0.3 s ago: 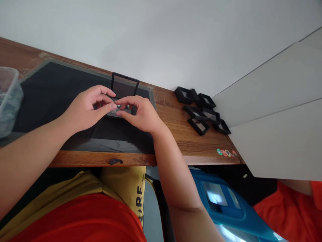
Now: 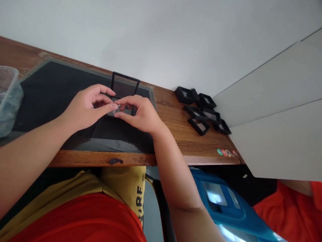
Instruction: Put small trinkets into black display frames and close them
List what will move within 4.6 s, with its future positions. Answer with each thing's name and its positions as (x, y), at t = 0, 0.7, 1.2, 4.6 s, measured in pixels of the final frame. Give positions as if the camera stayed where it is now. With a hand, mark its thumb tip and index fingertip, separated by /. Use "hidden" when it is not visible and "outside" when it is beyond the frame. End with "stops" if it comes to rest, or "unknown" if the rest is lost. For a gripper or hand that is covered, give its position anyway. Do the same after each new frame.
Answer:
left hand: (118, 106)/(114, 97) (118, 106)/(114, 98) (111, 94)/(110, 99) (102, 93)/(99, 92)
right hand: (114, 113)/(112, 107) (111, 116)/(113, 111) (125, 112)/(129, 109) (126, 100)/(132, 112)

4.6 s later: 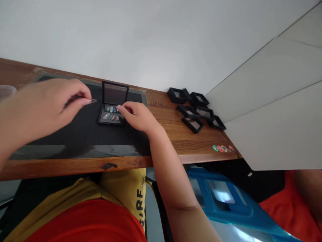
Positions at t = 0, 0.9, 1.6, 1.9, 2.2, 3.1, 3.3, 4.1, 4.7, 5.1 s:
small grey-green trinket: (94, 101) (109, 113) (105, 111) (97, 106) (90, 99) (79, 104) (80, 108) (88, 106) stops
left hand: (92, 102)/(90, 101) (108, 112)/(107, 115) (104, 108)/(108, 109) (98, 104)/(103, 105) (89, 99)/(94, 98) (79, 103)/(83, 107) (81, 104)/(84, 108) (83, 104)/(88, 106) (81, 109)/(87, 114) (86, 111)/(87, 108)
right hand: (116, 106)/(124, 117) (108, 115)/(111, 113) (124, 111)/(124, 113) (123, 116)/(123, 117) (123, 119)/(123, 120) (121, 120)/(122, 117) (120, 117)/(121, 115) (120, 112)/(119, 106) (125, 100)/(132, 80) (121, 97)/(127, 84)

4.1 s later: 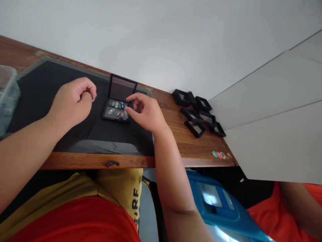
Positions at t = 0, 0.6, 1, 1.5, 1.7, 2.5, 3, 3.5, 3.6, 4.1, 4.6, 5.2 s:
black hinged display frame: (120, 99) (120, 99) (119, 99) (115, 105) (113, 109) (111, 116) (111, 115) (111, 116) (111, 116) (112, 116) (114, 109) (120, 97)
left hand: (88, 96)/(94, 99) (85, 101)/(91, 106) (90, 104)/(92, 101) (95, 105)/(94, 100) (94, 104)/(92, 99) (90, 103)/(89, 96) (91, 103)/(92, 99) (92, 104)/(92, 100) (92, 104)/(92, 101) (93, 105)/(93, 102) (93, 104)/(95, 103) (96, 103)/(101, 105)
right hand: (126, 108)/(126, 102) (132, 96)/(141, 76) (128, 93)/(134, 80) (128, 100)/(130, 96) (127, 106)/(128, 105) (129, 121)/(114, 108) (110, 130)/(112, 99) (112, 130)/(111, 99) (111, 130)/(111, 99) (111, 130)/(110, 99) (117, 123)/(114, 94) (125, 114)/(124, 82)

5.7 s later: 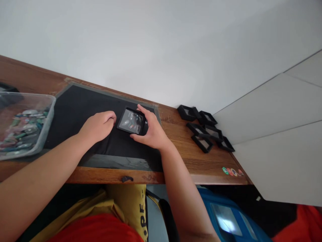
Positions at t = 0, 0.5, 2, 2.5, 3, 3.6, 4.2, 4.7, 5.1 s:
black hinged display frame: (131, 122) (128, 126) (120, 154) (125, 139) (124, 139) (131, 126) (130, 120) (129, 119) (127, 121)
left hand: (111, 120)/(113, 125) (113, 120)/(115, 123) (111, 122)/(114, 125) (111, 122)/(113, 124) (110, 121)/(113, 121) (119, 115)/(114, 123) (128, 125)/(122, 119) (128, 126)/(122, 119) (128, 131)/(125, 119)
right hand: (132, 136)/(135, 104) (129, 129)/(133, 113) (125, 154)/(114, 139) (126, 152)/(123, 117) (127, 152)/(121, 120) (132, 138)/(127, 110) (134, 134)/(136, 99) (134, 133)/(138, 99) (132, 135)/(137, 100)

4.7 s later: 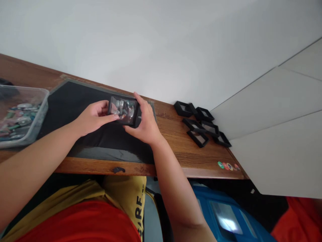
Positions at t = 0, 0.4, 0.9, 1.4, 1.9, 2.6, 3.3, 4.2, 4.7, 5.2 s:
black hinged display frame: (123, 111) (121, 113) (120, 115) (117, 117) (116, 119) (116, 120) (115, 120) (113, 121) stops
left hand: (121, 118)/(116, 112) (121, 122)/(119, 112) (119, 115)/(117, 109) (119, 117)/(115, 109) (118, 119)/(112, 108) (117, 120)/(111, 109) (116, 120)/(110, 108) (113, 122)/(120, 111) (114, 120)/(119, 112) (116, 110)/(115, 111)
right hand: (127, 125)/(131, 91) (126, 127)/(129, 92) (126, 128)/(127, 94) (125, 130)/(123, 98) (125, 131)/(121, 101) (124, 132)/(121, 101) (121, 132)/(120, 100) (115, 139)/(122, 98) stops

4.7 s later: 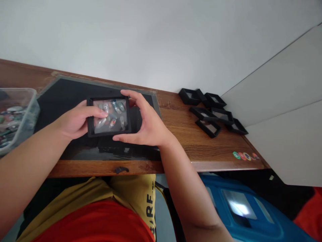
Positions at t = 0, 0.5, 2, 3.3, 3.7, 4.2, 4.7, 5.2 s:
left hand: (110, 116)/(115, 106) (111, 104)/(112, 106) (112, 117)/(114, 109) (116, 112)/(114, 104) (116, 116)/(112, 102) (114, 117)/(115, 109) (118, 121)/(120, 111) (121, 121)/(114, 98)
right hand: (112, 138)/(117, 90) (113, 137)/(115, 91) (117, 134)/(120, 94) (119, 132)/(120, 93) (120, 133)/(119, 95) (119, 135)/(117, 97) (119, 137)/(117, 100) (121, 134)/(118, 101)

